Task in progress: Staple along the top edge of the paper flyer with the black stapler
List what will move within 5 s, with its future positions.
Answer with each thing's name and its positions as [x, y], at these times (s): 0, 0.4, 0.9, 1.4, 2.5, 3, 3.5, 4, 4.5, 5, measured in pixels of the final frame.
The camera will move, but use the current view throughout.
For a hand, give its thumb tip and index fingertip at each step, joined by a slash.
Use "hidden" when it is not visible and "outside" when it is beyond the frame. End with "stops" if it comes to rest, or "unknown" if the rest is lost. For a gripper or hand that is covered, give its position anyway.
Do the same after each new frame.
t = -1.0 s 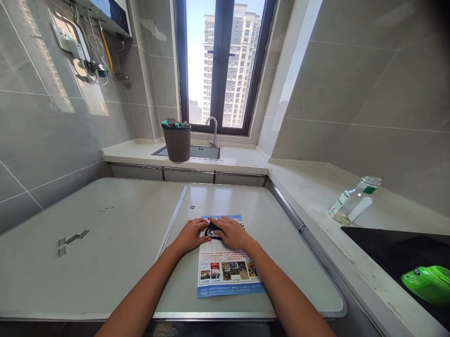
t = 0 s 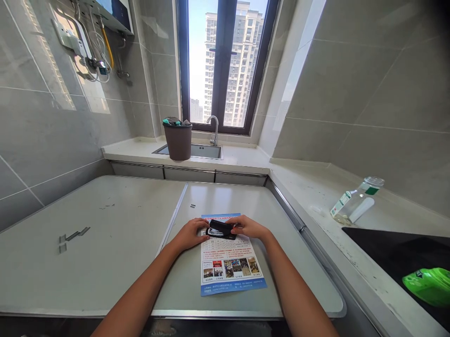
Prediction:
black stapler: [221, 229] [222, 229] [221, 228] [221, 228] [221, 227] [220, 228] [221, 228] [222, 226] [224, 226] [226, 221]
left hand: [208, 238]/[211, 230] [209, 238]/[210, 232] [209, 238]/[210, 232] [209, 237]/[210, 231] [209, 238]/[210, 231] [209, 237]/[210, 231] [209, 237]/[210, 231] [210, 237]/[211, 227] [209, 235]/[210, 225] [208, 222]/[205, 213]
right hand: [230, 233]/[223, 227] [230, 228]/[223, 223] [232, 229]/[224, 223] [231, 224]/[224, 220] [220, 235]/[217, 226] [220, 235]/[218, 226] [220, 234]/[218, 227] [221, 233]/[220, 226] [223, 233]/[223, 227] [227, 226]/[222, 219]

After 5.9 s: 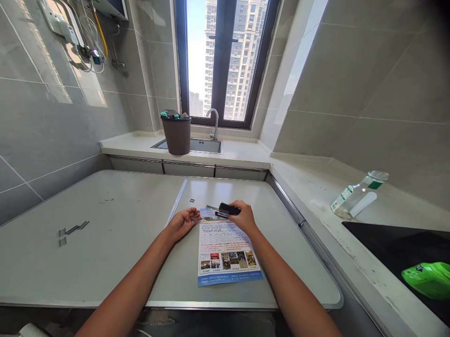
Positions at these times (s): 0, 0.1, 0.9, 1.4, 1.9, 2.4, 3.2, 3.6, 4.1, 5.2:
black stapler: [228, 211] [228, 213] [224, 222] [225, 222] [227, 223] [227, 223] [227, 223] [227, 223] [227, 223] [221, 225]
small staple strip: [192, 200] [192, 200] [192, 200] [192, 200] [192, 200] [192, 200] [195, 211] [195, 212] [199, 216] hidden
small staple strip: [192, 216] [193, 216] hidden hidden [251, 204] [249, 206] [248, 205] hidden hidden [249, 204]
left hand: [193, 221]/[196, 211] [192, 222]/[195, 210] [206, 219]/[205, 213] [207, 221]/[210, 213] [188, 209]/[190, 209] [190, 214]/[191, 209] [194, 212]/[198, 212] [195, 213]/[198, 210] [199, 217]/[201, 216] [205, 224]/[207, 224]
right hand: [230, 217]/[226, 210] [229, 219]/[226, 212] [211, 227]/[209, 216] [213, 221]/[206, 220] [252, 204]/[250, 206] [251, 205]/[250, 206] [249, 205]/[246, 206] [247, 205]/[244, 206] [231, 208]/[230, 209] [218, 229]/[214, 219]

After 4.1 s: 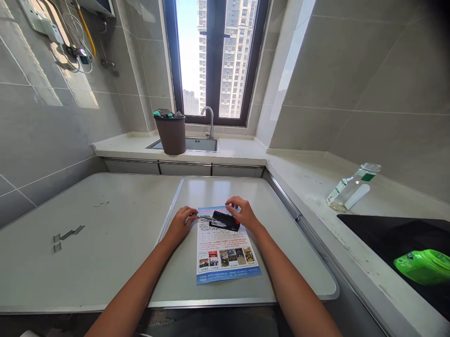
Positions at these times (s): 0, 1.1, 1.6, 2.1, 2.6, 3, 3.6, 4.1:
black stapler: [224, 221] [219, 223] [218, 224] [222, 221] [214, 226] [221, 223] [244, 223] [245, 222]
blue and white paper flyer: [224, 242] [224, 242] [224, 242] [224, 242] [224, 242] [232, 241] [249, 238] [249, 237]
left hand: [196, 216]/[198, 215] [203, 223]/[205, 222] [203, 225]/[205, 225] [200, 224]/[204, 225] [201, 226]/[201, 220] [198, 217]/[198, 215] stops
right hand: [227, 206]/[226, 207] [216, 227]/[211, 217] [215, 228]/[210, 219] [218, 227]/[214, 216] [207, 231]/[203, 222] [218, 226]/[216, 222] [235, 214]/[237, 215] [243, 200]/[243, 201]

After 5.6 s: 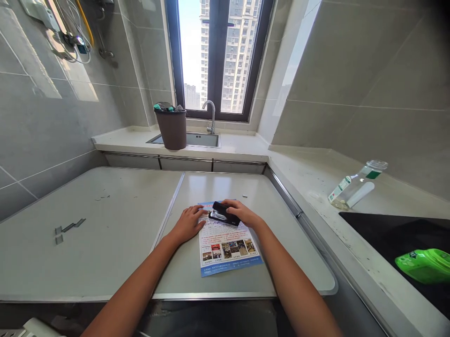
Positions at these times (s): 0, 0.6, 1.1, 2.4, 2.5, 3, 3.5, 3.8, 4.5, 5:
black stapler: [225, 214] [240, 199] [235, 207] [227, 206] [227, 206] [227, 207] [239, 197] [211, 217] [245, 216] [245, 216]
blue and white paper flyer: [225, 236] [208, 246] [209, 244] [212, 251] [213, 250] [212, 250] [213, 250] [213, 250] [249, 236] [249, 237]
left hand: [202, 221]/[207, 215] [201, 217]/[205, 215] [201, 217]/[205, 214] [204, 223]/[211, 217] [205, 223]/[211, 217] [204, 223]/[211, 217] [204, 219]/[209, 211] [199, 211]/[204, 207] stops
right hand: [226, 211]/[219, 208] [239, 202]/[238, 193] [233, 213]/[227, 205] [228, 208]/[219, 203] [229, 208]/[219, 203] [229, 210]/[220, 206] [243, 202]/[239, 192] [213, 224]/[210, 215] [245, 221]/[238, 213] [243, 204]/[242, 199]

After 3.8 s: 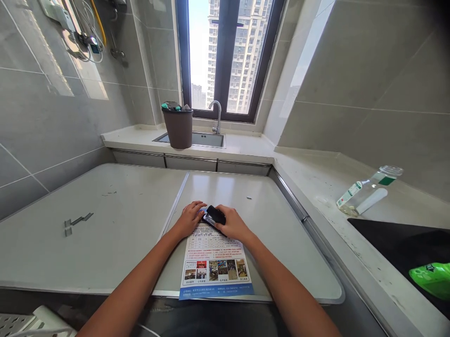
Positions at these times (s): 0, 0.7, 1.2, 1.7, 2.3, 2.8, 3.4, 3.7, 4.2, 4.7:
black stapler: [215, 217] [249, 217] [249, 218] [230, 216] [196, 215] [222, 219] stops
blue and white paper flyer: [215, 250] [253, 238] [252, 239] [232, 236] [194, 235] [223, 241] [227, 242] stops
small staple strip: [249, 198] [249, 198] hidden hidden [195, 193] stops
left hand: [203, 210]/[208, 206] [202, 210]/[205, 208] [201, 209]/[204, 209] [179, 196]/[182, 199] [172, 196]/[174, 200] [202, 215]/[204, 216] [205, 221]/[207, 219] [204, 221]/[206, 219] [203, 223]/[210, 217] [210, 226]/[213, 220]
right hand: [216, 224]/[214, 215] [249, 223]/[242, 214] [248, 205]/[246, 201] [226, 203]/[224, 196] [197, 202]/[196, 192] [222, 207]/[221, 197] [223, 212]/[223, 211] [221, 223]/[218, 215] [221, 224]/[215, 209] [235, 219]/[226, 212]

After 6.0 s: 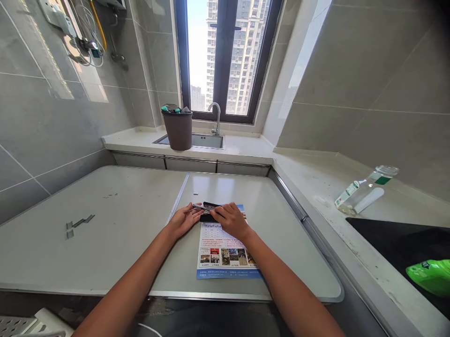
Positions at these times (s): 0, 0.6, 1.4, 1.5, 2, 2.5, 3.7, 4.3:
black stapler: [212, 212] [223, 206] [223, 221] [223, 221] [227, 223] [227, 223] [227, 223] [222, 221]
left hand: [193, 202]/[201, 204] [195, 209]/[198, 200] [209, 216]/[208, 210] [210, 219]/[209, 211] [202, 206]/[201, 207] [198, 204]/[194, 208] [184, 210]/[191, 208] [201, 211]/[204, 210]
right hand: [220, 214]/[209, 213] [227, 212]/[225, 207] [215, 224]/[214, 214] [212, 226]/[208, 220] [238, 198]/[236, 196] [250, 204]/[245, 203] [249, 202]/[243, 194] [220, 232]/[214, 214]

